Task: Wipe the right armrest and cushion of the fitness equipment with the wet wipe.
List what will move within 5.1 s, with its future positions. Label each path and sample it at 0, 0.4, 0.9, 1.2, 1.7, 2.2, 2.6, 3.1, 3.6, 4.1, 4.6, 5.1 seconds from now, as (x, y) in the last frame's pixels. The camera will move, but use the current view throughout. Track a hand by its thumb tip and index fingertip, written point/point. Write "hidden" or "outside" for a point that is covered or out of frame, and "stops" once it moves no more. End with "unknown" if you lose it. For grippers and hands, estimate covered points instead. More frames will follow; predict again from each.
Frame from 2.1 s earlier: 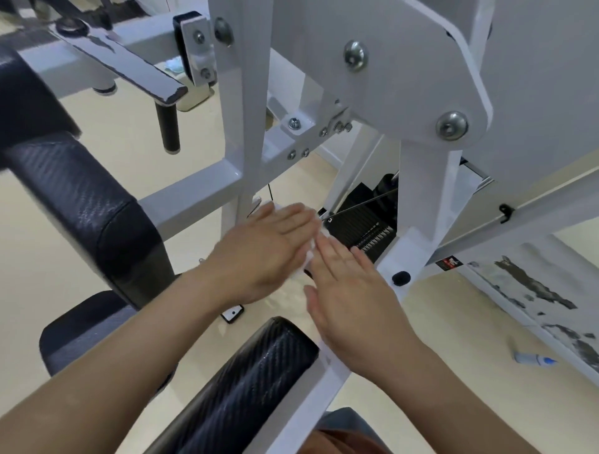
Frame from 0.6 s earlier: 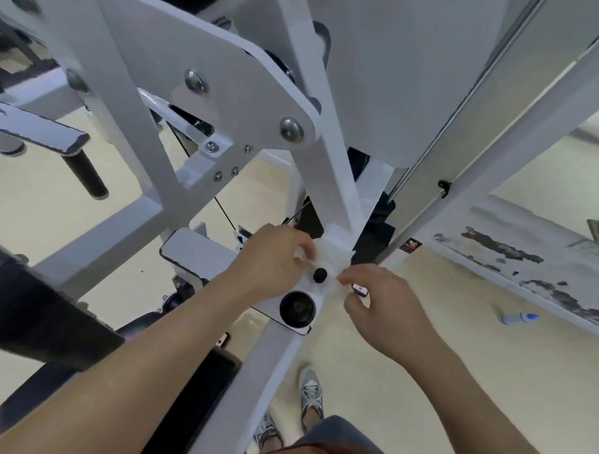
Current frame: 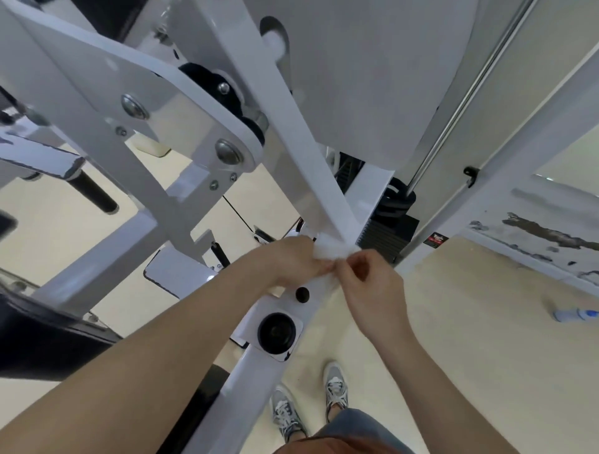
white wet wipe: (333, 251) (337, 244) (339, 246) (329, 253) (307, 235) (279, 189) (292, 135) (300, 112) (294, 102) (337, 255) (328, 282) (325, 301)
left hand: (335, 262)/(307, 275) (335, 247)/(329, 261) (324, 270)/(344, 248) (309, 285)/(328, 287) (300, 274)/(315, 244) (273, 231)/(274, 178) (292, 236)/(287, 167) (291, 213)/(291, 167) (276, 239)/(282, 173) (322, 262)/(332, 244) (316, 273)/(323, 262) (276, 370)/(280, 320)
right hand: (338, 258)/(342, 267) (340, 250)/(334, 247) (324, 257)/(326, 240) (324, 266)/(344, 224) (321, 222)/(340, 183) (276, 159)/(300, 120) (284, 78)/(273, 119) (277, 155)/(279, 111) (283, 159)/(296, 97) (336, 290)/(342, 255) (311, 304)/(336, 268) (315, 298)/(341, 267)

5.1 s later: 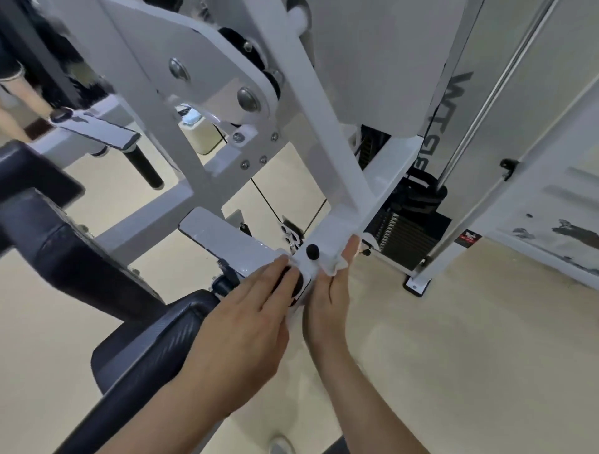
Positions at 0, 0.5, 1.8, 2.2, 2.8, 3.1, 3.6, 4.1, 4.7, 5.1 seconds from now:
white wet wipe: (334, 263) (298, 304) outside outside outside outside outside (197, 381) (282, 316) (297, 312)
left hand: (282, 314)/(290, 273) (148, 431)/(178, 365) outside outside outside outside outside (215, 433)/(236, 365) (261, 373)/(291, 328) (261, 383)/(279, 360)
right hand: (324, 257)/(352, 234) (278, 311)/(318, 288) outside outside outside outside outside outside (294, 319)/(293, 314) (318, 268)/(342, 240)

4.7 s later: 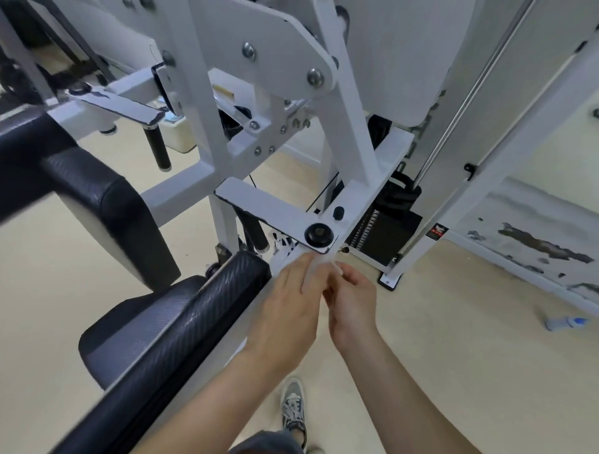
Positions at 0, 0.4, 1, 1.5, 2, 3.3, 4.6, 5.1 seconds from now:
white wet wipe: (314, 265) (327, 261) (352, 225) (369, 199) (370, 172) (395, 134) (467, 47) (431, 151)
left hand: (298, 310)/(325, 272) (300, 317)/(315, 298) (360, 184)/(352, 194) (371, 192)/(351, 195) (354, 221)/(357, 202) (407, 179)/(397, 141) (487, 105)/(479, 69) (419, 132)/(423, 128)
right hand: (322, 269)/(320, 266) (343, 226)/(359, 206) (362, 212)/(343, 207) (385, 201)/(376, 190) (356, 180)/(360, 161) (401, 130)/(394, 148) (474, 49)/(451, 32) (432, 138)/(416, 135)

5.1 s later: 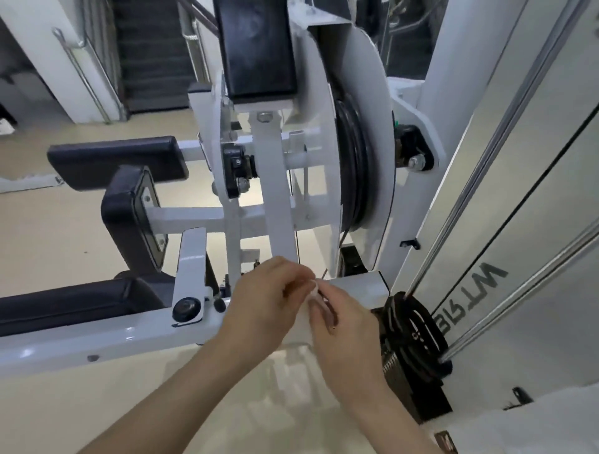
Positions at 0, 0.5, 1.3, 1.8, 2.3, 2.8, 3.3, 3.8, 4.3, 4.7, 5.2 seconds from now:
white wet wipe: (307, 309) (282, 213) (211, 155) (213, 138) (220, 131) (203, 121) (190, 100) (174, 130) (191, 114) (207, 110) (218, 150)
left hand: (307, 282)/(315, 281) (245, 242)/(273, 223) (179, 184)/(193, 148) (192, 171)/(216, 138) (196, 155)/(215, 136) (179, 133)/(188, 121) (188, 126)/(198, 114) (175, 117)/(173, 112) (184, 86)/(191, 92) (203, 109)/(207, 93) (220, 156)/(217, 148)
right hand: (317, 298)/(303, 283) (245, 256)/(271, 217) (198, 181)/(215, 169) (203, 170)/(220, 137) (216, 159)/(228, 132) (198, 117)/(212, 121) (190, 126)/(191, 116) (170, 117)/(188, 102) (184, 104)/(195, 105) (219, 114)/(221, 103) (200, 155)/(202, 145)

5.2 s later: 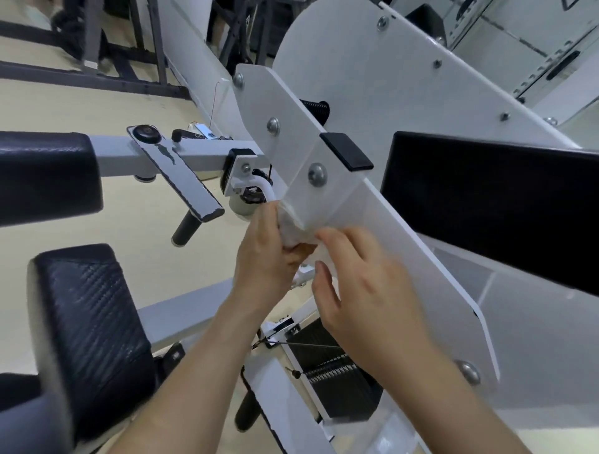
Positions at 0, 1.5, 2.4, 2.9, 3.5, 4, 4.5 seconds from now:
white wet wipe: (294, 227) (366, 176) (383, 233) (390, 207) (442, 285) (474, 333) (458, 312)
left hand: (306, 240)/(288, 221) (359, 165)/(365, 151) (379, 235)/(375, 214) (410, 259)/(412, 234) (505, 385)/(563, 383) (459, 431)/(455, 385) (498, 410)/(514, 348)
right hand: (325, 265)/(322, 245) (364, 234)/(372, 182) (432, 290)/(426, 265) (478, 349)/(478, 303) (542, 380)/(548, 352) (500, 385)/(503, 341) (481, 369)/(467, 335)

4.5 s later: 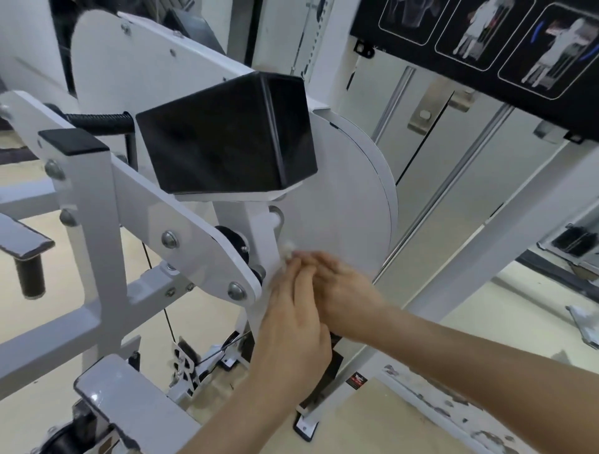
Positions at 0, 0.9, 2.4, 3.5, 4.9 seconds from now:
white wet wipe: (286, 253) (318, 116) (141, 91) (226, 152) hidden
left hand: (309, 315)/(310, 261) (293, 120)/(292, 75) (102, 113)/(139, 102) (179, 126)/(187, 87) (18, 99)/(44, 84)
right hand: (311, 291)/(304, 270) (343, 150)/(321, 127) (165, 125)/(168, 113) (245, 207)/(221, 165) (32, 129)/(54, 131)

